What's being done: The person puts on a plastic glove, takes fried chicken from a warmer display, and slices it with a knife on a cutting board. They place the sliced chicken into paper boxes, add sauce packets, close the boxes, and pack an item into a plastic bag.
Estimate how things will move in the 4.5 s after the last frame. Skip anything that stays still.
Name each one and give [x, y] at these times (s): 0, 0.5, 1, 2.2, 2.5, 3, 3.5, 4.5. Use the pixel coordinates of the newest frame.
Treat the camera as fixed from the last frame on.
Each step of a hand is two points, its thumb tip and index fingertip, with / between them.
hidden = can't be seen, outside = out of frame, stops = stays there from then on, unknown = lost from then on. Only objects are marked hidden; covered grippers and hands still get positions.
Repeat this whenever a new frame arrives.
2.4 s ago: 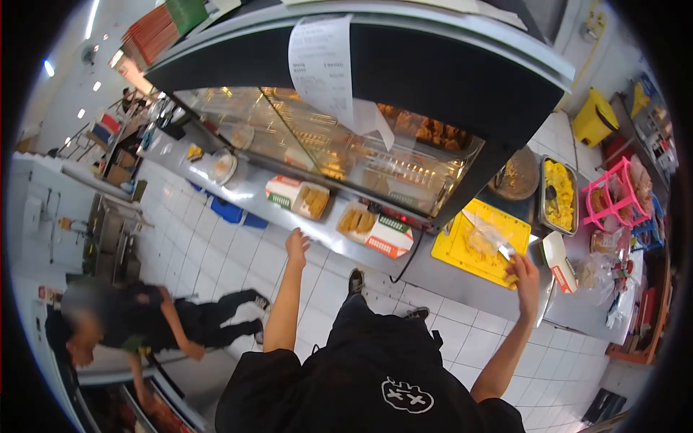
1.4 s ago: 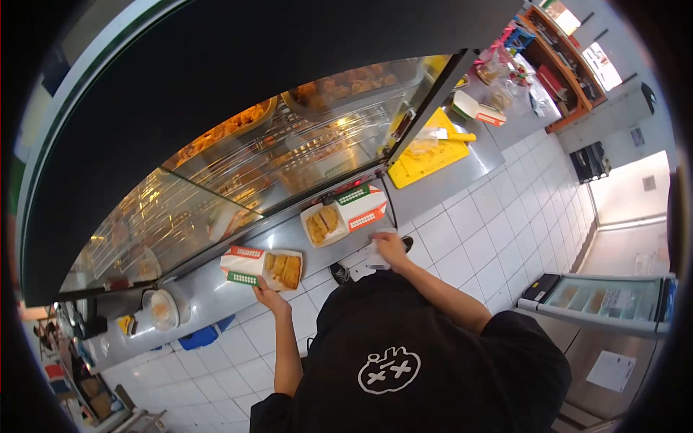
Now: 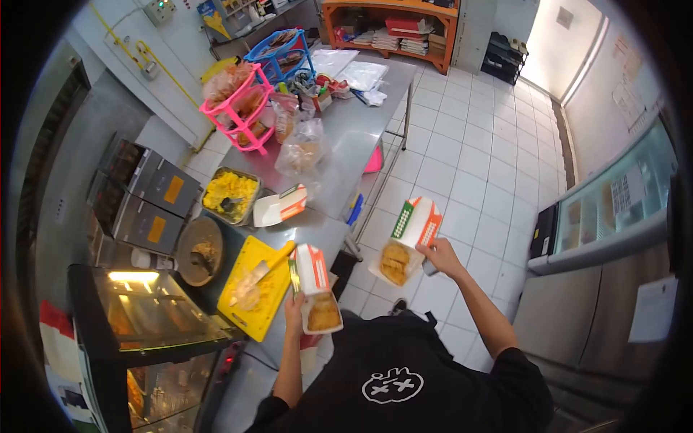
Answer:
paper box of fried chicken: [316, 290] [355, 138] [331, 119] stops
paper box of fried chicken: [407, 241] [387, 124] [349, 105] stops
white paper receipt: [430, 265] [410, 131] hidden [377, 50] [360, 51] [344, 33] [356, 33] [353, 35]
dark sauce packet: hidden hidden hidden [263, 112] [339, 124] stops
left hand: [302, 293]/[307, 287] [346, 142]/[346, 140] [329, 122]/[321, 125] [272, 95]/[272, 98] [330, 109]/[326, 111] [245, 120]/[239, 126] [240, 123]/[228, 127] [230, 123]/[224, 130]
right hand: [419, 249]/[418, 250] [394, 126]/[397, 129] [347, 98]/[347, 98] [376, 49]/[369, 49] [358, 50]/[350, 50] [349, 35]/[336, 28] [360, 35]/[349, 29] [358, 36]/[348, 29]

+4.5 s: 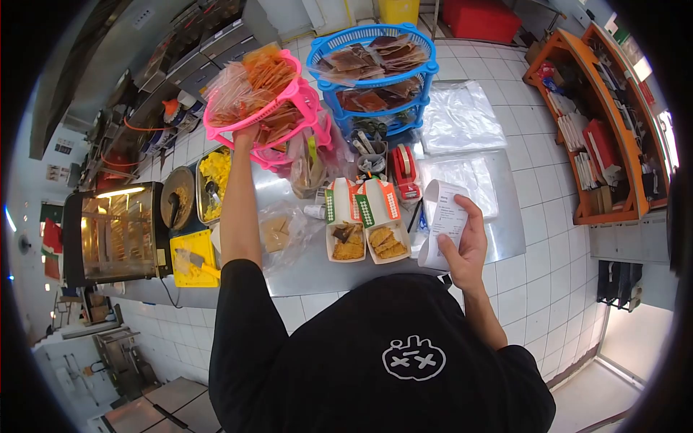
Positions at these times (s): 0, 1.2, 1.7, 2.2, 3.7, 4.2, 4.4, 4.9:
white paper receipt: [443, 224] [460, 218] [470, 227] [403, 249] [483, 235] stops
black pen: [414, 216] [414, 216] [414, 216] [414, 216] [533, 236] [500, 247] [501, 243] [481, 234]
dark sauce packet: hidden hidden [293, 210] [378, 234] [405, 245] stops
left hand: [260, 112]/[257, 108] [263, 123]/[249, 121] [304, 206]/[301, 197] [397, 253]/[400, 239] [479, 241]/[490, 222] [481, 246]/[495, 221] [480, 246]/[494, 221] [482, 248]/[482, 233]
right hand: [443, 237]/[457, 198] [461, 225]/[473, 193] [468, 236]/[479, 206] [409, 261]/[405, 229] [532, 231]/[526, 234] [494, 242]/[492, 240] [495, 237]/[495, 235] [487, 243]/[492, 238]

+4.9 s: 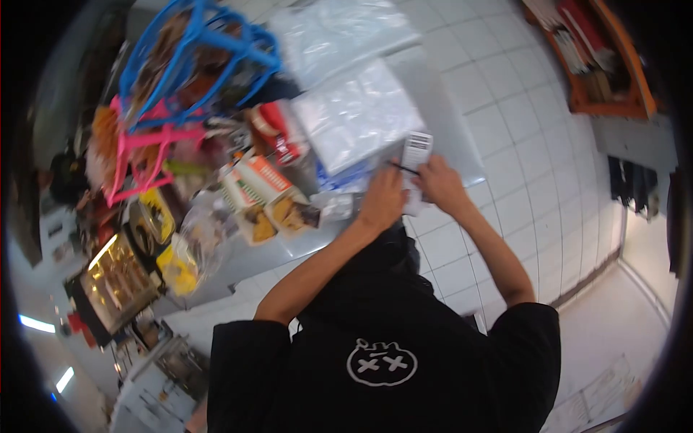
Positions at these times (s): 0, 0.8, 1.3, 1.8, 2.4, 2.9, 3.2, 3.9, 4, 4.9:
empty paper box: [186, 257] [186, 257] [186, 257] [192, 261] [139, 272] [162, 286] [179, 292] [131, 255] [131, 255] hidden
dark sauce packet: [306, 214] [305, 215] [279, 220] stops
small orange sauce sachet: hidden hidden hidden hidden hidden hidden hidden hidden [150, 198] [166, 179]
left hand: [405, 192]/[402, 172] [284, 236]/[292, 237] [205, 284]/[213, 283] [189, 270]/[192, 266] [140, 283]/[139, 279] [163, 295]/[161, 289] [181, 300]/[180, 293] [153, 284]/[154, 273] [163, 283]/[165, 273] [220, 307]/[221, 304]
right hand: [416, 181]/[423, 172] [305, 209]/[322, 202] [275, 206]/[292, 197] [186, 261]/[190, 258] [162, 277]/[164, 274] [185, 170]/[189, 164] [167, 149]/[174, 140] [173, 190]/[168, 178] [162, 197]/[157, 182] [159, 165]/[174, 160]

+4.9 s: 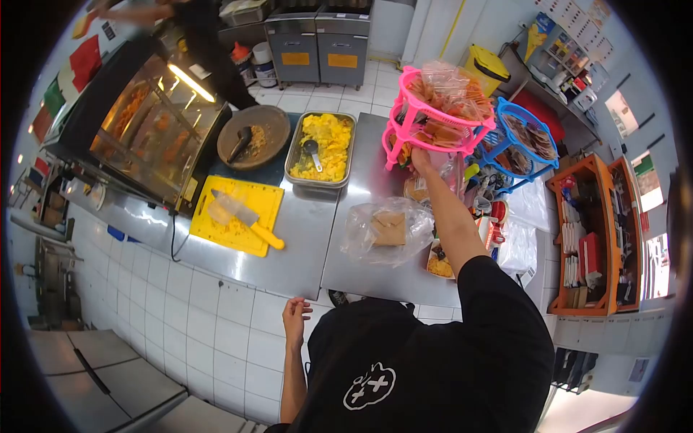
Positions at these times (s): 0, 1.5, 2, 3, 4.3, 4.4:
paper box of fried chicken: [478, 248] [478, 248] [478, 248] [475, 253] [490, 274] [487, 275]
small orange sauce sachet: [406, 155] [337, 195] [340, 213] hidden hidden hidden
left hand: [300, 302]/[304, 300] [304, 273]/[309, 273] [362, 273]/[365, 280] [463, 272]/[459, 272] [481, 274]/[481, 259] [479, 275]/[476, 260]
right hand: [409, 140]/[406, 150] [348, 198]/[348, 197] [461, 219]/[465, 216] [490, 271]/[489, 270] [503, 272]/[502, 259] [499, 272]/[499, 260]

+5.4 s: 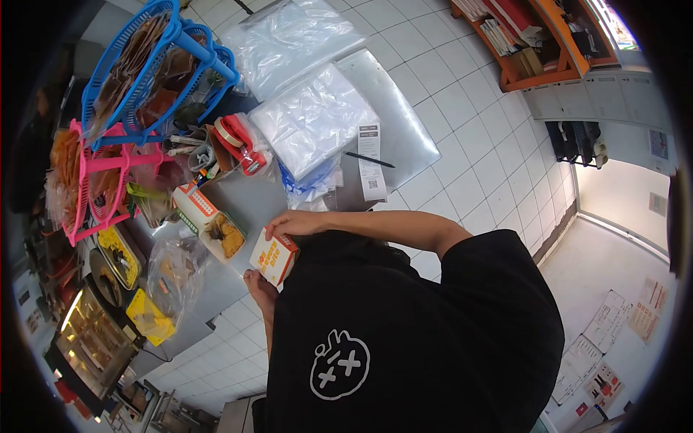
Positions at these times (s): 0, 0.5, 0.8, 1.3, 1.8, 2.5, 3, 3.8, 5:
paper box of fried chicken: [210, 222] [210, 222] [210, 222] [210, 222] [210, 222] [210, 222] [210, 222] [210, 215] [229, 281]
paper box of fried chicken: [274, 257] [273, 254] [272, 253] [272, 246] [271, 248] [267, 254] [264, 254] [256, 251] [256, 251]
left hand: [249, 273]/[251, 268] [266, 269]/[259, 265] [273, 277]/[260, 267] [263, 270]/[268, 261] [271, 264]/[286, 256] [266, 269]/[278, 262] [268, 275]/[274, 266] [207, 235]/[210, 228] [219, 286]/[207, 270]
right hand: [277, 241]/[269, 240] [277, 250]/[278, 225] [278, 252]/[279, 226] [278, 252]/[283, 224] [282, 261]/[286, 239] [274, 271]/[289, 249] [271, 270]/[284, 243] [221, 207]/[221, 197] [247, 246]/[235, 235]

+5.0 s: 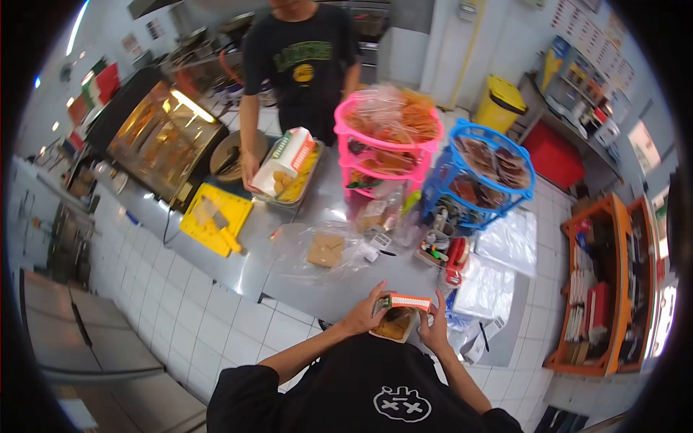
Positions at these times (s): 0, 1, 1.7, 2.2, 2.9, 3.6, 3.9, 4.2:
paper box of fried chicken: [397, 314] [396, 321] [389, 313] [399, 317] [383, 324] [382, 311] stops
left hand: [385, 308]/[392, 292] [383, 327]/[371, 315] [368, 315]/[373, 315] [393, 329]/[394, 334] [384, 328]/[375, 317] [439, 309]/[445, 297] [473, 296]/[479, 289] [474, 288]/[482, 276]
right hand: [425, 311]/[425, 298] [408, 332]/[413, 323] [404, 328]/[410, 319] [404, 332]/[408, 319] [395, 333]/[411, 316] [481, 285]/[482, 276] [480, 284]/[486, 275] [480, 286]/[481, 283]

